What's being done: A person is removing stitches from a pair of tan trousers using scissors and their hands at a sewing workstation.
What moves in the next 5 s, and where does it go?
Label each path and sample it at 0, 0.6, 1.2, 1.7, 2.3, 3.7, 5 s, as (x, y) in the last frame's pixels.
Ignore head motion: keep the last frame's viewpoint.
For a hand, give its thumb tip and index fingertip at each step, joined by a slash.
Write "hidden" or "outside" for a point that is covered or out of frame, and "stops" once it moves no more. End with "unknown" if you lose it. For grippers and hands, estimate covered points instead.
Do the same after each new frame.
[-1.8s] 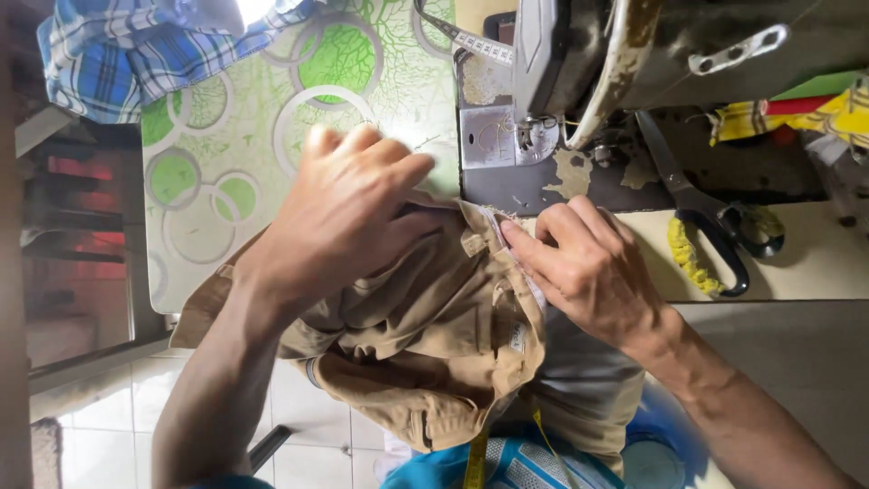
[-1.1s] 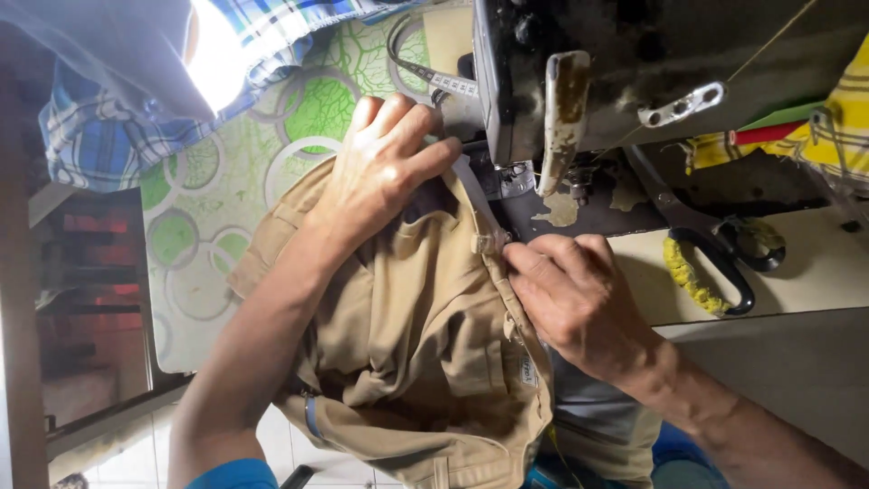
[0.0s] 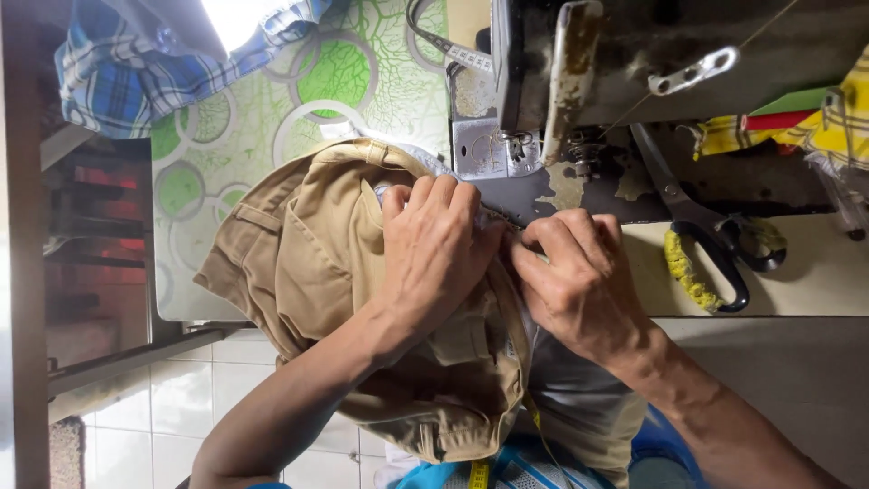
tan trousers: (367, 285) (365, 295) (352, 297) (353, 291) (349, 280) stops
left hand: (495, 222)/(468, 215) (476, 222)/(468, 226) (467, 222)/(452, 226) (481, 188)/(469, 198) (468, 255)/(481, 244) (471, 250)/(481, 233) (472, 247)/(478, 236)
right hand: (525, 243)/(527, 259) (510, 255)/(506, 251) (496, 256)/(495, 246) (504, 250)/(514, 258) (506, 252)/(506, 237) stops

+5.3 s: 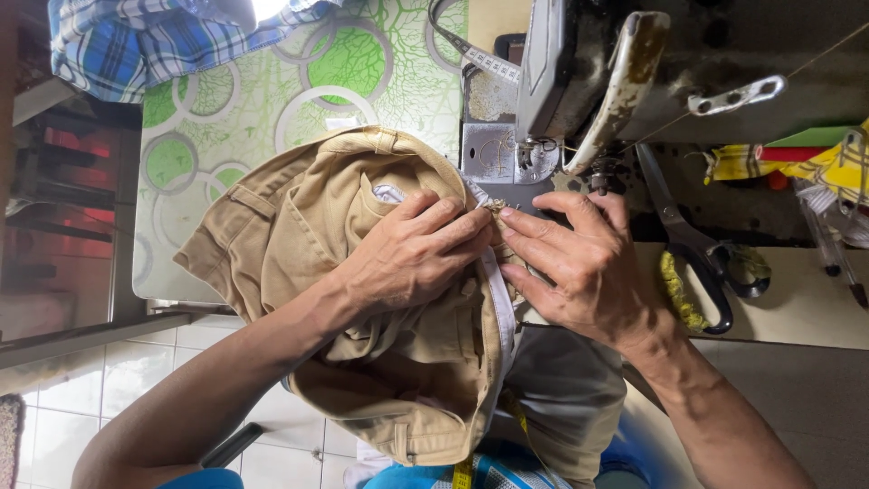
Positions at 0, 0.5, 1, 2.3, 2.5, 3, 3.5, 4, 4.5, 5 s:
tan trousers: (346, 272) (348, 271) (340, 276) (318, 282) (317, 287) (311, 308) (323, 309) stops
scissors with yellow-wrapped black handles: (683, 234) (683, 234) (683, 234) (683, 234) (683, 234) (683, 234) (683, 234) (661, 243) (533, 342) (521, 335)
left hand: (475, 251)/(482, 239) (471, 249)/(485, 237) (458, 239)/(454, 224) (454, 212)/(432, 191) (440, 196)/(424, 183) (410, 239)/(385, 230) (436, 262)/(429, 283) (434, 263)/(429, 280) (441, 262)/(438, 261) (440, 264)/(437, 266)
right hand: (503, 260)/(507, 241) (505, 261)/(506, 242) (467, 253)/(500, 222) (466, 267)/(470, 257) (438, 285)/(437, 268) (451, 255)/(456, 256) (529, 233)/(538, 213) (640, 227)/(635, 225) (491, 301)/(501, 313) (482, 294)/(494, 308)

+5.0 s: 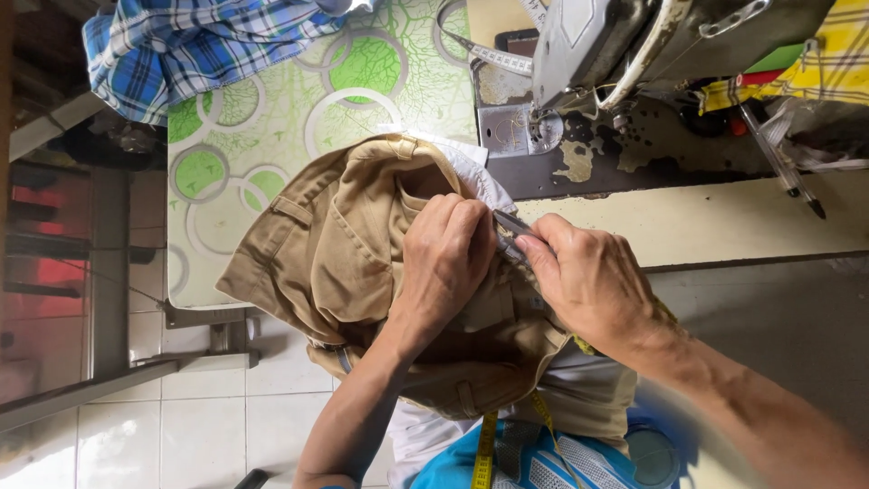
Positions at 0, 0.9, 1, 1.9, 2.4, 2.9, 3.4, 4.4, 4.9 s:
scissors with yellow-wrapped black handles: (563, 269) (575, 265) (574, 262) (576, 257) (568, 259) (568, 262) (557, 249) (593, 267) (592, 252)
right hand: (526, 236)/(534, 252) (527, 234)/(537, 251) (530, 234)/(541, 250) (523, 228)/(533, 235) (517, 229)/(529, 242) (518, 227)/(527, 240) (508, 216)/(532, 231) (532, 231)/(548, 238) (525, 222)/(525, 235)

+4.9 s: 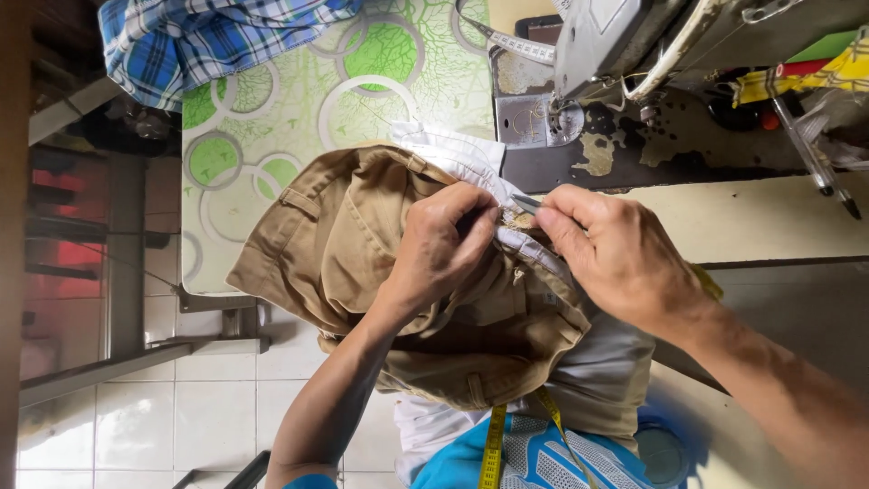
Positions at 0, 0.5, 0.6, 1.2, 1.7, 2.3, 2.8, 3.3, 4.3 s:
scissors with yellow-wrapped black handles: (611, 251) (611, 257) (612, 258) (604, 262) (608, 252) (598, 253) (588, 244) (662, 192) (678, 165)
left hand: (493, 211)/(494, 213) (494, 210)/(494, 213) (495, 209)/(494, 214) (494, 206)/(496, 212) (490, 208)/(491, 210) (492, 211)/(494, 214) (502, 216)/(488, 223) (494, 217)/(487, 228) (510, 199)/(514, 199)
right hand: (542, 219)/(541, 233) (532, 222)/(539, 232) (530, 220)/(536, 229) (529, 222)/(538, 238) (529, 214)/(533, 223) (524, 209)/(534, 229) (528, 201)/(544, 220) (570, 167)/(590, 156) (549, 194)/(549, 198)

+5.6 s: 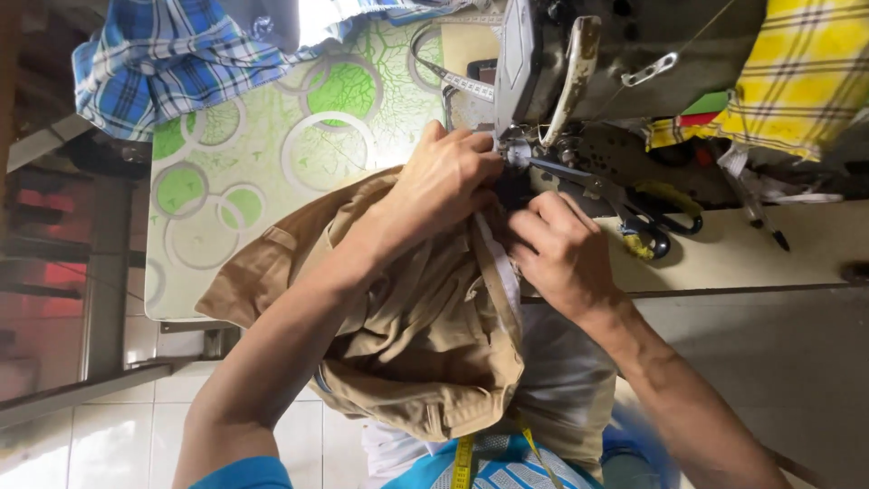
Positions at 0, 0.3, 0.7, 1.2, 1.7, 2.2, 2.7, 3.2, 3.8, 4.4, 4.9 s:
tan trousers: (387, 292) (390, 287) (380, 287) (288, 272) (300, 189) (298, 190) (298, 195) (295, 194) (296, 195) (300, 203) (303, 205)
left hand: (483, 198)/(484, 177) (198, 280)/(160, 278) (318, 388)/(283, 371) (122, 216)/(88, 205) (419, 322)/(411, 324) (457, 218)/(472, 209) (446, 210)/(454, 209) (444, 208)/(458, 205) (444, 217)/(453, 200) (453, 230)/(451, 220) (478, 242)/(470, 211)
right hand: (509, 234)/(515, 234) (503, 228)/(493, 210) (501, 224)/(498, 209) (498, 230)/(496, 218) (485, 235)/(490, 215) (484, 232)/(488, 215) (475, 229)/(485, 214) (499, 199)/(499, 201) (478, 230)/(498, 234) (505, 227)/(495, 225) (506, 226)/(501, 227)

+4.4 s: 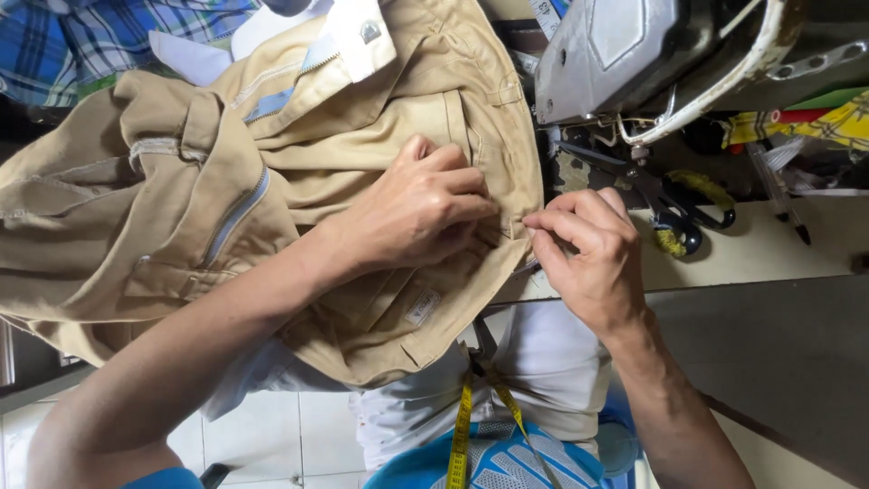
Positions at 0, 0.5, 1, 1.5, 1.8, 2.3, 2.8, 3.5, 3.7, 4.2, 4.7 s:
tan trousers: (299, 197) (302, 199) (313, 203) (311, 206) (322, 202) (324, 199) (328, 199) (300, 204) (297, 200) (299, 198) (283, 198)
scissors with yellow-wrapped black handles: (652, 187) (652, 187) (652, 187) (652, 187) (652, 187) (652, 187) (652, 187) (640, 228) (624, 230) (648, 229) (688, 173)
left hand: (483, 227)/(481, 215) (505, 237)/(499, 203) (491, 251)/(492, 241) (513, 237)/(497, 229) (516, 242)/(505, 247) (456, 185)/(458, 187) (519, 148)/(517, 160) (502, 149)/(503, 164) (496, 143)/(502, 152) (540, 260)/(546, 278) (496, 237)/(510, 221)
right hand: (539, 222)/(530, 221) (541, 221)/(537, 223) (537, 242)/(524, 243) (536, 252)/(539, 263) (540, 252)/(540, 265) (547, 246)/(544, 265) (577, 208)/(574, 192) (549, 223)/(565, 224) (550, 213)/(556, 228) (574, 203)/(567, 220) (575, 161)/(591, 142)

